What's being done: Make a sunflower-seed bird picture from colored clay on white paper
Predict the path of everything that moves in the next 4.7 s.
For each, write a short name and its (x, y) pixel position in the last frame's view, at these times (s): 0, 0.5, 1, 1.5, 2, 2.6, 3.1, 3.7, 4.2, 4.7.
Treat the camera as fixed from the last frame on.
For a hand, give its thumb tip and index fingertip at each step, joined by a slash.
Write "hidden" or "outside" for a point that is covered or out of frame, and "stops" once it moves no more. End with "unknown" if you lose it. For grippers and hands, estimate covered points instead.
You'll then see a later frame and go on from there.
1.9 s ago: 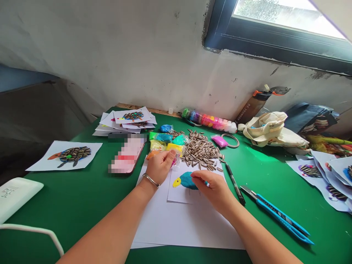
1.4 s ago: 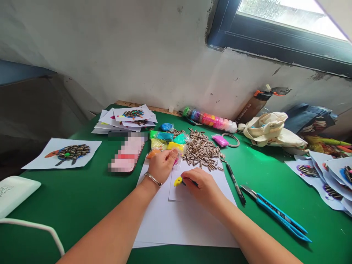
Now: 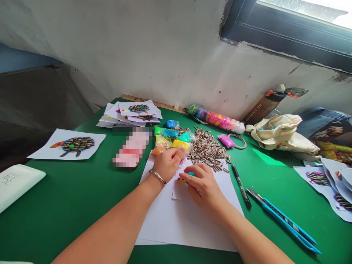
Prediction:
bag of magenta clay: (182, 159) (182, 160) (182, 160) (182, 161) (187, 164) (199, 170) (192, 137) (195, 124) (192, 129) (196, 135)
bag of dark gray clay: hidden hidden hidden hidden (180, 150) (180, 150) (180, 148) (180, 146) (176, 142) (190, 158)
left hand: (185, 148)/(180, 163) (185, 148)/(180, 164) (185, 148)/(182, 162) (186, 148)/(181, 163) (191, 153)/(190, 162) (197, 161)/(196, 164) (175, 160)/(180, 150) (177, 148)/(179, 141) (174, 141)/(172, 139) (191, 154)/(189, 155)
right hand: (191, 183)/(178, 179) (192, 182)/(178, 181) (189, 184)/(177, 183) (202, 175)/(191, 171) (211, 169)/(205, 166) (211, 167)/(208, 168) (205, 139)/(201, 141) (204, 125)/(201, 127) (203, 131)/(199, 134) (203, 150)/(199, 146)

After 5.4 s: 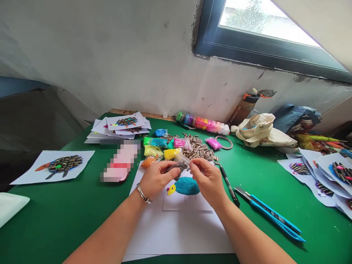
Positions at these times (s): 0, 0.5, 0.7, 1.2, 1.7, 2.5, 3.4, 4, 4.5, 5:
bag of dark gray clay: (177, 166) (179, 164) (176, 155) (179, 159) (175, 160) (181, 168) stops
bag of orange clay: (149, 162) (155, 157) (156, 156) (167, 163) (160, 161) stops
left hand: (181, 169)/(182, 167) (156, 161)/(156, 151) (153, 161)/(157, 151) (166, 165)/(170, 149) (167, 159)/(162, 143) (181, 173)/(180, 167) stops
right hand: (191, 165)/(189, 167) (192, 161)/(190, 164) (188, 153)/(186, 154) (186, 160)/(184, 155) (182, 152)/(178, 154) (195, 168)/(193, 171) (195, 168)/(193, 165) (194, 170)/(194, 177) (191, 174)/(187, 178) (190, 175)/(182, 169)

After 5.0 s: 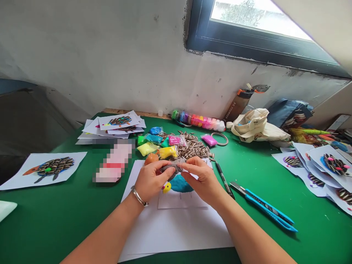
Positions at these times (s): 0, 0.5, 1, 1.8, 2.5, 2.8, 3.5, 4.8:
bag of dark gray clay: (173, 167) (174, 168) (177, 165) (178, 165) (176, 161) (175, 162) (174, 161) (164, 156)
bag of orange clay: (152, 158) (152, 158) (152, 158) (152, 158) (152, 158) (152, 158) (152, 158) (145, 153)
left hand: (175, 168)/(174, 165) (176, 167)/(176, 165) (180, 172)/(178, 163) (179, 171)/(176, 163) (176, 168)/(173, 160) (176, 167)/(173, 159) (175, 167)/(172, 159) (162, 160)/(158, 149)
right hand: (184, 173)/(176, 167) (186, 174)/(176, 166) (189, 170)/(187, 170) (190, 172)/(191, 175) (190, 163)/(195, 167) (189, 163)/(188, 162) (186, 168)/(188, 174) (188, 166)/(186, 170)

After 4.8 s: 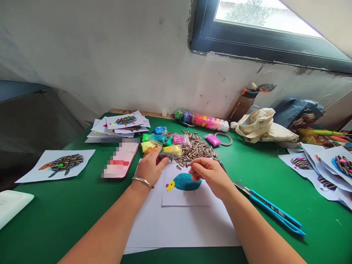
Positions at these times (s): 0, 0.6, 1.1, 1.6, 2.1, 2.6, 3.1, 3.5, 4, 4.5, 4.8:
left hand: (166, 158)/(162, 148) (169, 159)/(170, 153) (176, 165)/(179, 164) stops
right hand: (192, 164)/(190, 168) (191, 163)/(192, 170) (192, 161)/(190, 163) (196, 159)/(196, 163) (193, 161)/(193, 166) (192, 164)/(187, 163) (188, 168)/(189, 172) (191, 166)/(187, 165) (192, 165)/(190, 164) (193, 164)/(194, 171) (192, 164)/(190, 163)

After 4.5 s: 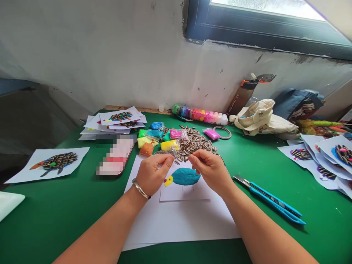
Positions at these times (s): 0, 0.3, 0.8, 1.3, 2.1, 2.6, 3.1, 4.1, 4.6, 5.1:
left hand: (173, 158)/(175, 160) (173, 157)/(174, 159) (173, 158)/(175, 161) (173, 158)/(175, 161) (181, 161)/(187, 165) (181, 161)/(181, 164) (184, 166)/(183, 166) (185, 167)/(182, 171) (183, 165)/(181, 168) (182, 163)/(179, 168)
right hand: (190, 158)/(192, 165) (190, 158)/(187, 157) (189, 159)/(188, 164) (187, 161)/(184, 164) (181, 164)/(173, 162) (181, 170)/(176, 165) (183, 168)/(176, 166) (185, 169)/(180, 172) (183, 167)/(179, 168) (184, 166)/(184, 172)

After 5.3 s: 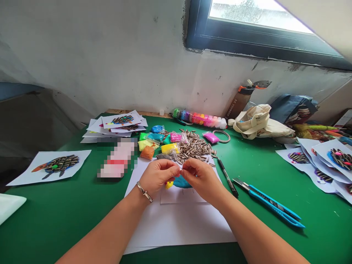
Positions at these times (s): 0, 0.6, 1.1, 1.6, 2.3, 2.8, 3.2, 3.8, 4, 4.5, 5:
right hand: (182, 171)/(183, 174) (186, 166)/(184, 169) (185, 167)/(187, 169) (186, 166)/(183, 169) (195, 177)/(198, 182) (197, 175)/(194, 177) (197, 173)/(194, 177) (196, 175)/(192, 177) (197, 174)/(193, 179) stops

